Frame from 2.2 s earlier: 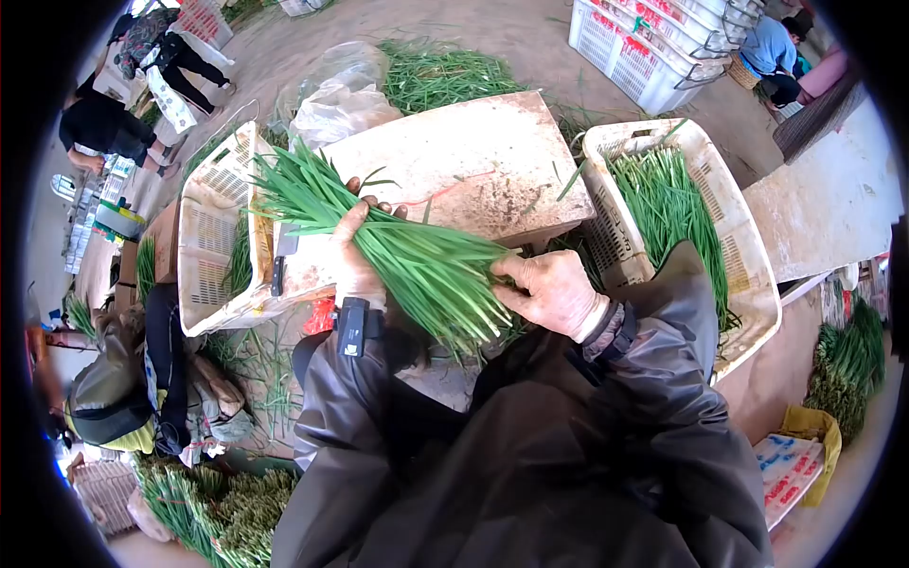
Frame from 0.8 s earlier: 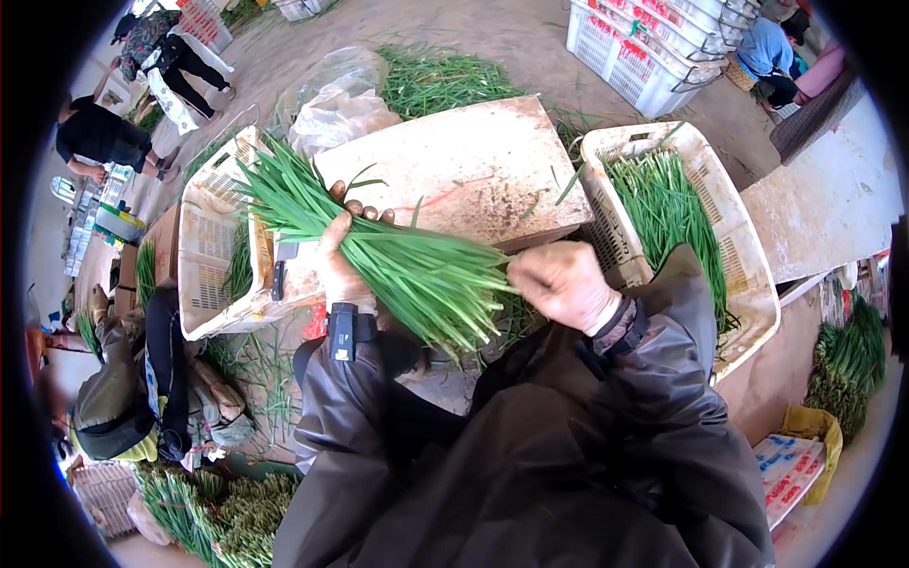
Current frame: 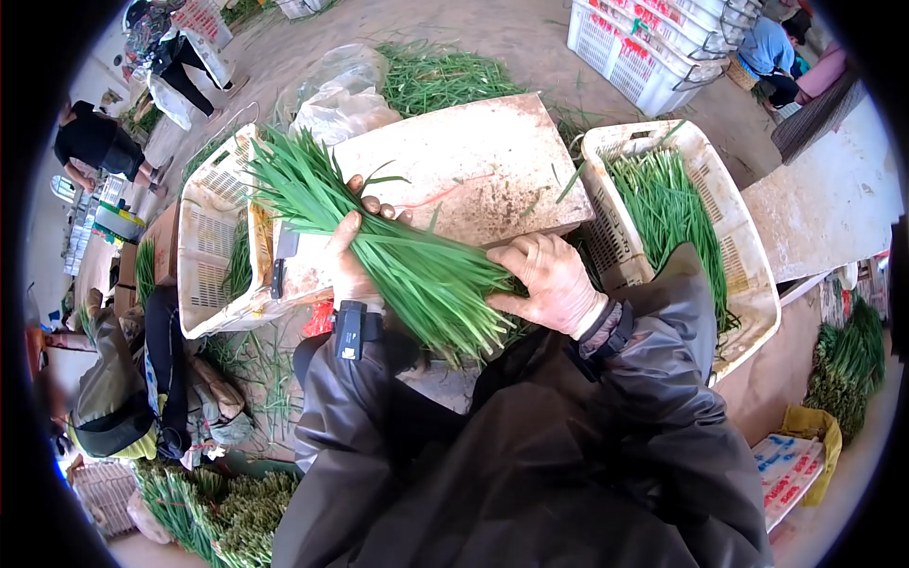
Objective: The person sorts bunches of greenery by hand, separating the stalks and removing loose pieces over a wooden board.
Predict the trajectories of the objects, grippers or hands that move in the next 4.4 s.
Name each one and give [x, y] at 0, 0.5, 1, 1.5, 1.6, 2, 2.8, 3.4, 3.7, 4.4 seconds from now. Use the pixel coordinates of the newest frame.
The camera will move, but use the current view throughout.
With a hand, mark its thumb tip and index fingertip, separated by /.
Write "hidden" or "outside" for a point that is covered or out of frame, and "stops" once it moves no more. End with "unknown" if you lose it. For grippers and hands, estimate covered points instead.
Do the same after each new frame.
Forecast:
bunch of green garlic chives: [386, 248] [389, 248] [384, 244] [384, 244] [383, 244] [383, 243] [396, 244] [448, 245] [450, 253] [400, 248]
left hand: [353, 214]/[361, 180] [369, 208]/[367, 182] [361, 208]/[360, 182] [358, 208]/[359, 182] [358, 208]/[359, 182] [359, 206]/[360, 183] [379, 207]/[379, 185] [444, 206]/[455, 197] [452, 213]/[463, 196] [389, 212]/[386, 191]
right hand: [491, 294]/[499, 257] [490, 310]/[493, 290] [542, 244]/[549, 241] [503, 296]/[504, 273] [502, 296]/[502, 275] [498, 292]/[491, 280] [499, 254]/[501, 221] [486, 291]/[465, 261] [492, 288]/[470, 278] [491, 284]/[487, 244]

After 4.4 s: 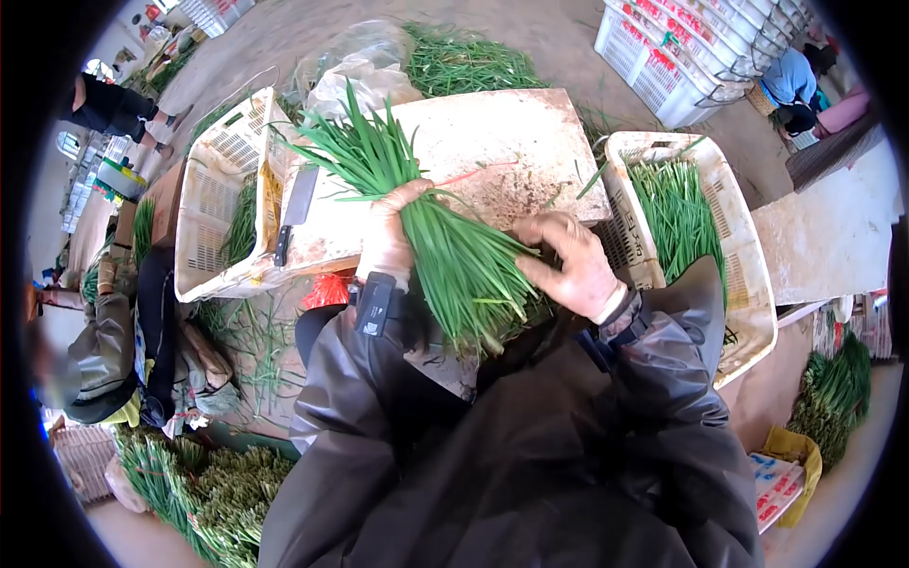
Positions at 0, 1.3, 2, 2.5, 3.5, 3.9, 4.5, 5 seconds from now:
bunch of green garlic chives: [426, 223] [387, 210] [395, 205] [413, 205] [396, 199] stops
left hand: [420, 184]/[417, 163] [373, 174]/[367, 161] [381, 170]/[384, 168] [407, 170]/[407, 167] [386, 166]/[388, 163] stops
right hand: [521, 269]/[521, 228] [545, 320]/[554, 314] [483, 308]/[479, 294] [506, 280]/[508, 281] [488, 317]/[497, 303] [490, 321]/[500, 316] [482, 315]/[496, 312] [498, 310]/[503, 305]

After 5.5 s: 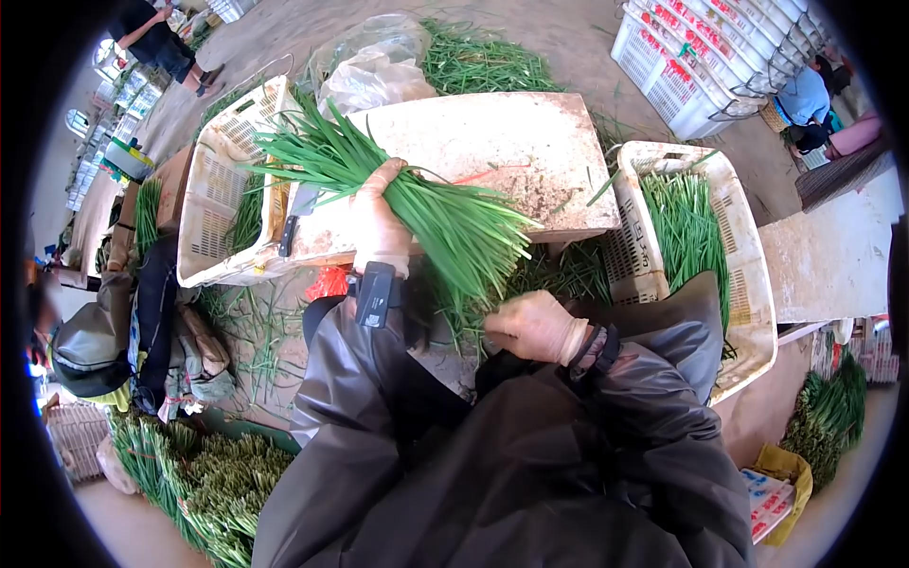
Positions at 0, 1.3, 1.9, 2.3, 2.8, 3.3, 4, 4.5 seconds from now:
bunch of green garlic chives: [405, 196] [405, 195] [412, 196] [423, 199] [413, 202] [383, 204] [394, 203] [407, 204]
left hand: [395, 163]/[395, 160] [393, 161]/[386, 144] [402, 165]/[394, 146] [417, 166]/[409, 147] [406, 169]/[400, 153] [363, 168]/[358, 155] [382, 168]/[376, 150] [411, 179]/[407, 156]
right hand: [498, 338]/[500, 333] [516, 274]/[522, 274] [514, 276]/[521, 267] [508, 275]/[516, 267] [531, 322]/[548, 318] [536, 324]/[534, 291] [564, 259]/[571, 241] [559, 233]/[566, 232]

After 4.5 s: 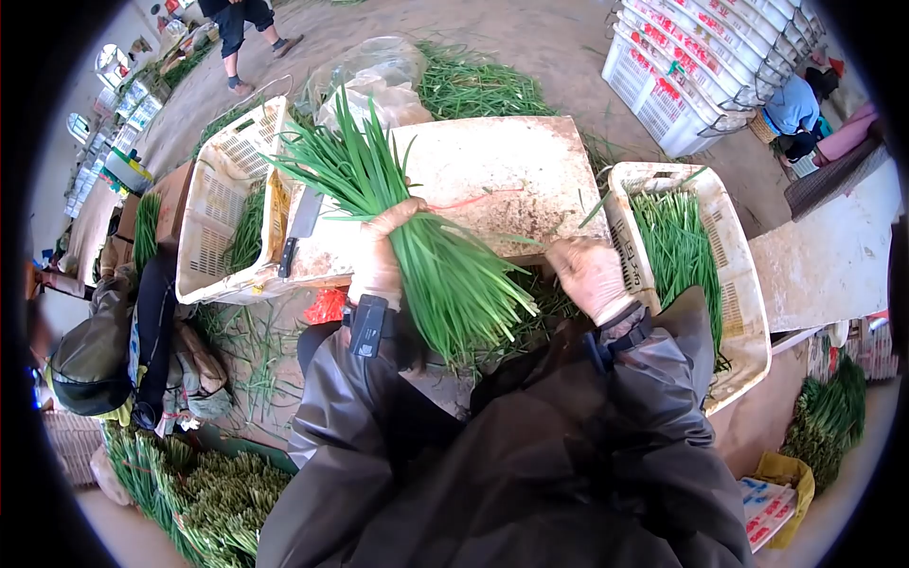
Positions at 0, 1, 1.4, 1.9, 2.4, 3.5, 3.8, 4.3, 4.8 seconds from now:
bunch of green garlic chives: [406, 230] [405, 239] [399, 233] [470, 232] [521, 236] [510, 215] [496, 162] [473, 169] [472, 148]
left hand: [410, 207]/[406, 183] [411, 222]/[414, 189] [405, 219]/[407, 187] [485, 217]/[475, 201] [497, 199]/[490, 169] [517, 271]/[507, 233] [507, 253]/[489, 206] [472, 238]/[462, 214] [475, 233]/[461, 183]
right hand: [552, 256]/[558, 255] [523, 291]/[521, 288] [583, 278]/[589, 264] [465, 316]/[475, 251] [522, 275]/[494, 252] [502, 250]/[493, 222] [470, 243]/[477, 201] [456, 219]/[458, 202] [466, 184]/[455, 169]

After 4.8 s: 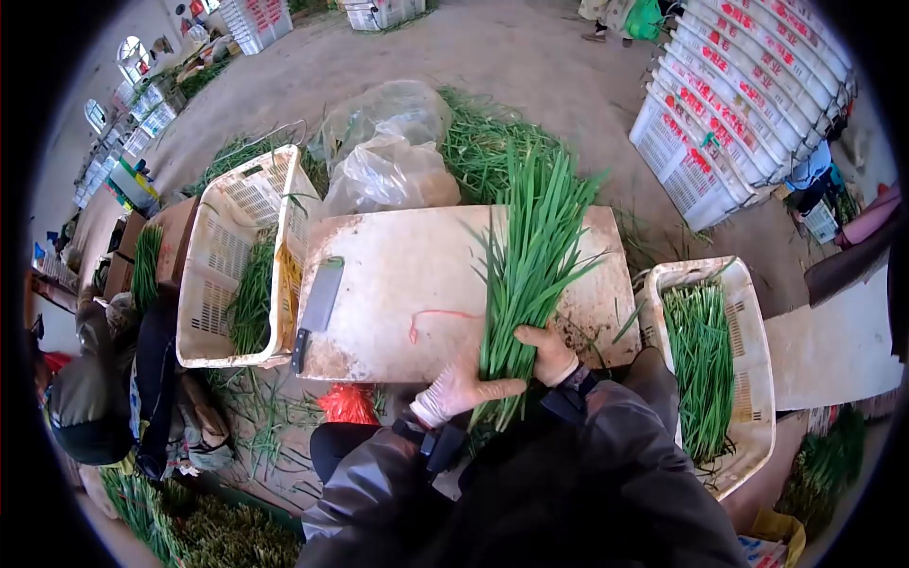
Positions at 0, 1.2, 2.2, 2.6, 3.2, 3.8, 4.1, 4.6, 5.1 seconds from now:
bunch of green garlic chives: [523, 284] [534, 261] [575, 285] [604, 315] [615, 335] [619, 345] [607, 323] [614, 331] [623, 294]
left hand: [522, 390]/[506, 322] [563, 374]/[508, 278] [586, 401]/[578, 349] [599, 428]/[614, 369] [610, 454]/[624, 382] [602, 453]/[625, 395] [602, 433]/[613, 391] [607, 423]/[606, 383] [590, 377]/[564, 329]
right hand: [515, 332]/[502, 305] [531, 306]/[518, 283] [572, 339]/[569, 309] [597, 378]/[604, 328] [616, 388]/[630, 354] [628, 439]/[614, 377] [664, 384]/[668, 371] [589, 365]/[612, 358] [660, 487]/[669, 493]

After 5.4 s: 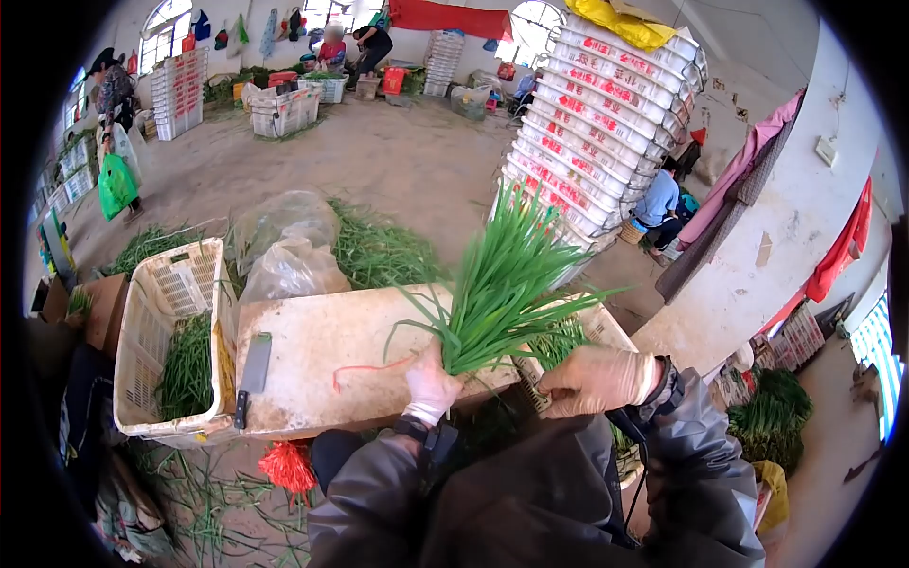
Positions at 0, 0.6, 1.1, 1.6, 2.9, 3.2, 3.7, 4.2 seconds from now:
bunch of green garlic chives: [490, 305] [476, 312] [492, 309] [493, 314] [486, 321] [457, 314] [378, 297] [376, 295]
left hand: [467, 364]/[444, 335] [456, 368]/[433, 336] [455, 370]/[438, 340] [456, 372]/[438, 340] [453, 374]/[436, 341] [443, 364]/[421, 336] [398, 350]/[373, 330] [388, 349]/[360, 327]
right hand: [552, 409]/[553, 399] [504, 327]/[513, 326] [539, 242]/[542, 229] [534, 253]/[537, 253] [598, 250]/[603, 229] [494, 345]/[494, 340] [406, 360]/[407, 348] [375, 357]/[384, 336]

